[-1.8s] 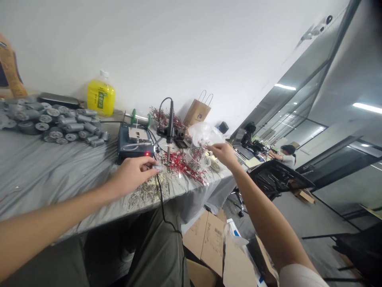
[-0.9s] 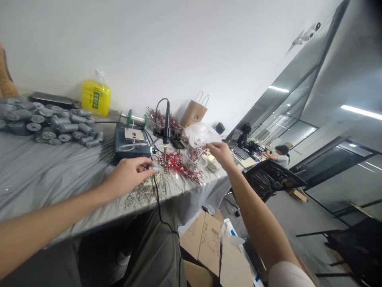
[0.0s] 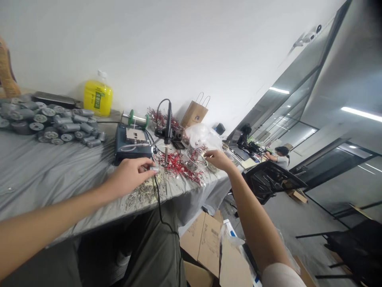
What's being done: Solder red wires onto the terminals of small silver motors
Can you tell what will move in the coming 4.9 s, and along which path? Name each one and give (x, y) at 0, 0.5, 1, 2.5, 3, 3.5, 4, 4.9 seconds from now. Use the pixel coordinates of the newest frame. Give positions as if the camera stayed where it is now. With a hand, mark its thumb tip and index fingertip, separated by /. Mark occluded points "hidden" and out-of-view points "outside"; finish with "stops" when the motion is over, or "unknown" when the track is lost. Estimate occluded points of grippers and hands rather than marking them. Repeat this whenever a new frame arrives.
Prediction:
small silver motor: (155, 168) (154, 169) (155, 168) (150, 181) stops
solder feed tube with metal nozzle: (136, 146) (136, 146) (136, 146) (136, 146) (134, 169) stops
left hand: (157, 171)/(154, 168) (156, 171)/(153, 168) (157, 171)/(153, 168) (118, 153)/(133, 145) (126, 166)/(126, 177) (122, 162)/(122, 174) stops
right hand: (208, 159)/(203, 158) (204, 153)/(203, 155) (209, 146)/(208, 145) (200, 166)/(200, 165) (198, 163)/(199, 163) (196, 163)/(198, 163) stops

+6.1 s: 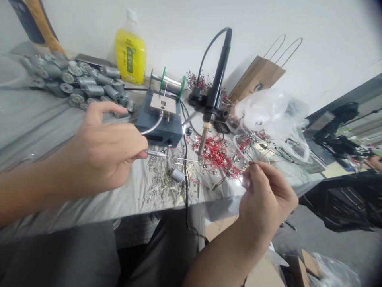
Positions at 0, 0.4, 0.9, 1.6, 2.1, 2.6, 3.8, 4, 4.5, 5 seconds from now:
small silver motor: (178, 175) (178, 175) (178, 175) (178, 175) (178, 175) (178, 175) (178, 175) (178, 175) (178, 175) (179, 168)
red and black wire lead: (232, 175) (231, 175) (227, 173) (225, 171) (228, 174) outside outside (353, 262) (323, 247) (263, 228)
solder feed tube with metal nozzle: (154, 153) (155, 154) (156, 154) (157, 154) (159, 153) (156, 152) (155, 151) (147, 148) (152, 121) (152, 121)
left hand: (128, 145)/(135, 160) (127, 144)/(136, 160) (126, 147)/(135, 162) (133, 145)/(135, 162) (137, 145)/(141, 163) (139, 149)/(143, 159) (150, 158)/(158, 141) (137, 142)/(141, 146) (157, 166)/(161, 152) (176, 177)/(177, 178)
right hand: (253, 164)/(254, 164) (252, 164)/(252, 164) (248, 162)/(249, 162) (245, 162)/(247, 162) (250, 164)/(251, 164) unknown

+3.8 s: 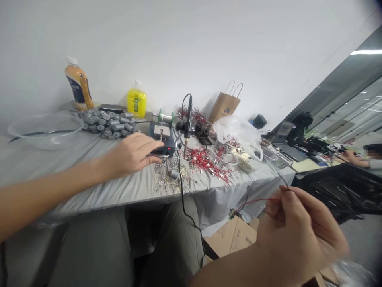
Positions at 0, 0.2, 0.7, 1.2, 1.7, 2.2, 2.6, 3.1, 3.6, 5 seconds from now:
small silver motor: (174, 174) (174, 174) (174, 174) (174, 168) (175, 162) (181, 164) (181, 164) (179, 160) stops
red and black wire lead: (258, 200) (247, 185) (242, 186) (217, 183) (197, 163) (192, 161) stops
solder feed tube with metal nozzle: (160, 156) (156, 155) (158, 140) stops
left hand: (159, 158)/(161, 151) (152, 151)/(152, 155) (163, 161)/(163, 157) (174, 175)/(174, 175) (176, 165)/(179, 162) (179, 166)/(180, 159) (179, 163)/(181, 159) (180, 163)/(180, 157) stops
right hand: (280, 189)/(287, 187) (265, 176)/(269, 171) (258, 176)/(261, 172) (231, 173)/(231, 169) (200, 164)/(197, 161) (194, 164)/(191, 163) stops

